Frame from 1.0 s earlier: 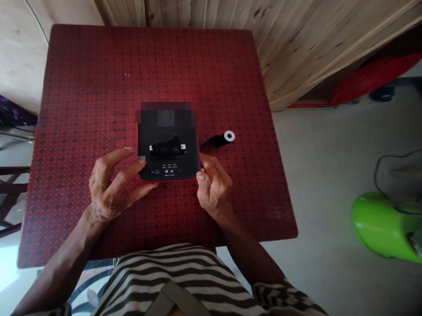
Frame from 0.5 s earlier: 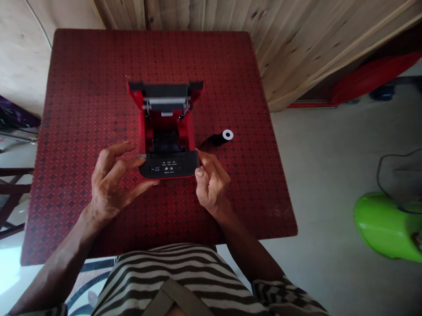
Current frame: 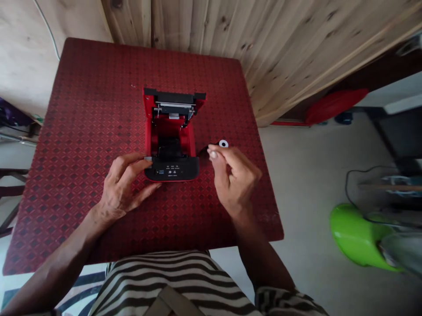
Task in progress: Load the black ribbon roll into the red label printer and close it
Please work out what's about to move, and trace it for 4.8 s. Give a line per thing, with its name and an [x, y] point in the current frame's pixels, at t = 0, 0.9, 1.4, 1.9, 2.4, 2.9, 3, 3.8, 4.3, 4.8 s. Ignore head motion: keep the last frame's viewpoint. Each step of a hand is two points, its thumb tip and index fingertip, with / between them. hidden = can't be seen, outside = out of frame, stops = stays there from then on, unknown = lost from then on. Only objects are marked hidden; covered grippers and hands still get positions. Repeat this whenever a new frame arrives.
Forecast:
black ribbon roll with white core: [169, 147] [170, 141] [218, 185] [204, 187] stops
black ribbon roll with white core: [222, 145] [222, 145] [222, 145] [222, 145] [248, 152] [170, 145] [170, 142] [167, 143] stops
left hand: [157, 181]/[152, 161] [157, 182]/[150, 160] [156, 180]/[151, 160] [156, 180]/[153, 159] [156, 179]/[152, 159] [155, 182]/[151, 161] [156, 183]/[150, 161] [156, 182]/[150, 159] [139, 152]/[134, 123] [158, 86]/[158, 63]
right hand: [212, 156]/[201, 152] [171, 145]/[167, 142] [215, 193]/[215, 178] [230, 171]/[233, 157] [232, 159]/[238, 147] [171, 148]/[167, 145] [174, 141]/[168, 145] [179, 139]/[158, 138] [158, 178]/[157, 154] [176, 163]/[168, 164]

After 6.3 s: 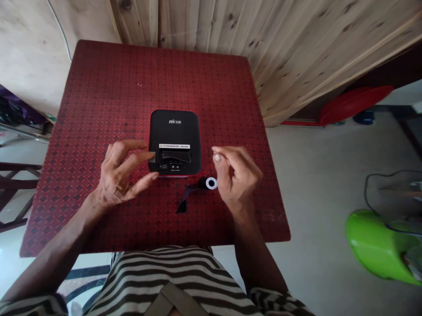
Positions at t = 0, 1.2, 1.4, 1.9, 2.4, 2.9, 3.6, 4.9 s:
black ribbon roll with white core: [172, 142] [172, 142] [172, 142] [172, 139] [177, 137] [218, 153] stops
left hand: [155, 172]/[156, 154] [162, 178]/[152, 159] [163, 177]/[152, 157] [164, 179]/[155, 153] [164, 178]/[155, 152] [163, 178]/[156, 153] [164, 176]/[157, 151] [165, 180]/[155, 151]
right hand: [217, 157]/[207, 151] [203, 153]/[195, 151] [213, 147]/[203, 146] [171, 140]/[167, 143] [179, 143]/[173, 138] [216, 158]/[219, 149] [204, 189]/[207, 180] unknown

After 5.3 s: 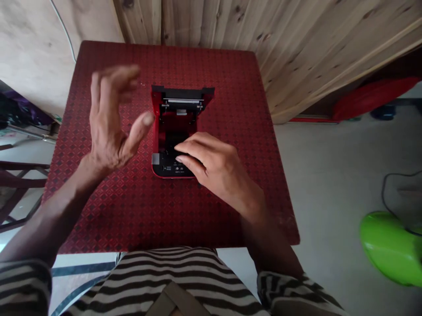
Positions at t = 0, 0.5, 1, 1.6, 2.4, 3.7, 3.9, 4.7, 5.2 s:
black ribbon roll with white core: [175, 143] hidden hidden hidden hidden [176, 137] [177, 136] [191, 199] [190, 200]
left hand: [155, 123]/[144, 76] [171, 158]/[179, 138] [176, 191]/[179, 147] [166, 180]/[160, 160] [162, 178]/[158, 159] [165, 179]/[160, 157] stops
right hand: [178, 156]/[175, 156] [192, 169]/[183, 165] [190, 172]/[180, 167] [213, 176]/[215, 157] [202, 179]/[207, 157] [177, 139]/[172, 137] [182, 140]/[175, 137] [190, 205]/[186, 191] [219, 159]/[221, 148]

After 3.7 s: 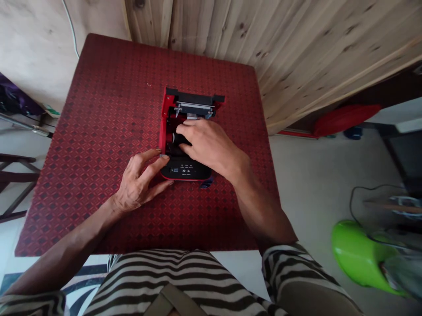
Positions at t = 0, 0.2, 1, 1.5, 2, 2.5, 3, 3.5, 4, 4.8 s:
black ribbon roll with white core: [181, 139] [184, 139] [192, 202] stops
black ribbon roll with white core: [230, 159] [230, 159] [230, 159] [226, 158] [190, 144] [182, 143] stops
left hand: [169, 180]/[168, 158] [169, 180]/[168, 157] [170, 178]/[169, 156] [170, 177]/[169, 157] [170, 179]/[169, 157] [169, 180]/[168, 157] [169, 182]/[167, 157] [177, 105]/[173, 65] [174, 153]/[182, 143] [172, 182]/[171, 154]
right hand: [183, 141]/[178, 139] [189, 142]/[182, 139] [192, 207]/[188, 193] [220, 164]/[223, 154] [200, 149]/[185, 145] [193, 139]/[178, 146] [195, 142]/[176, 146] [196, 162]/[187, 166] [200, 171]/[192, 171] [228, 164]/[218, 155]

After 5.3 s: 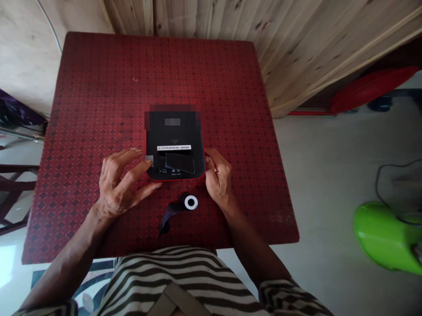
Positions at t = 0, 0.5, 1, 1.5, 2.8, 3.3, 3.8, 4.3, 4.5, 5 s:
red and black label printer: [175, 146] [175, 144] [173, 137] stops
black ribbon roll with white core: [188, 203] [188, 203] [188, 203] [188, 203] [189, 202] [187, 147] [171, 134] [171, 141] [170, 144] [170, 144]
black ribbon roll with white core: [170, 145] [170, 145] [170, 145] [170, 138] [224, 148] stops
left hand: [157, 182]/[153, 163] [165, 184]/[152, 165] [167, 182]/[153, 161] [167, 181]/[156, 155] [170, 182]/[158, 154] [167, 183]/[156, 155] [169, 182]/[156, 154] [168, 181]/[156, 154] [167, 185]/[153, 152] [169, 102]/[158, 59]
right hand: [205, 158]/[193, 155] [205, 158]/[192, 153] [179, 143]/[170, 144] [171, 141]/[167, 141] [188, 206]/[188, 191] [189, 159]/[181, 145] [177, 137]/[168, 133] [177, 138]/[169, 141] [187, 144]/[160, 141] [184, 163]/[173, 166]

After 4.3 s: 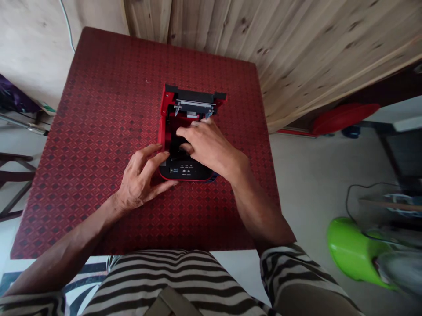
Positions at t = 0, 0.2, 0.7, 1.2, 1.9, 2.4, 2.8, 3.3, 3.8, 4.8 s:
red and black label printer: [187, 139] [187, 139] [189, 141] [190, 146] [188, 147] [188, 148] [187, 149] [187, 148] [188, 148] [185, 141]
left hand: [176, 181]/[171, 153] [176, 184]/[168, 150] [197, 105]/[187, 65] [172, 164]/[189, 149] [175, 184]/[175, 152] [167, 180]/[168, 158] [166, 179]/[167, 159] [166, 179]/[168, 160] [168, 182]/[167, 160] [169, 180]/[166, 154]
right hand: [186, 140]/[178, 143] [200, 147]/[175, 141] [197, 164]/[185, 166] [200, 172]/[187, 168] [216, 176]/[223, 157] [206, 184]/[208, 165] [210, 178]/[218, 159] [215, 169]/[211, 158] [211, 170]/[209, 155] [180, 142]/[175, 142]

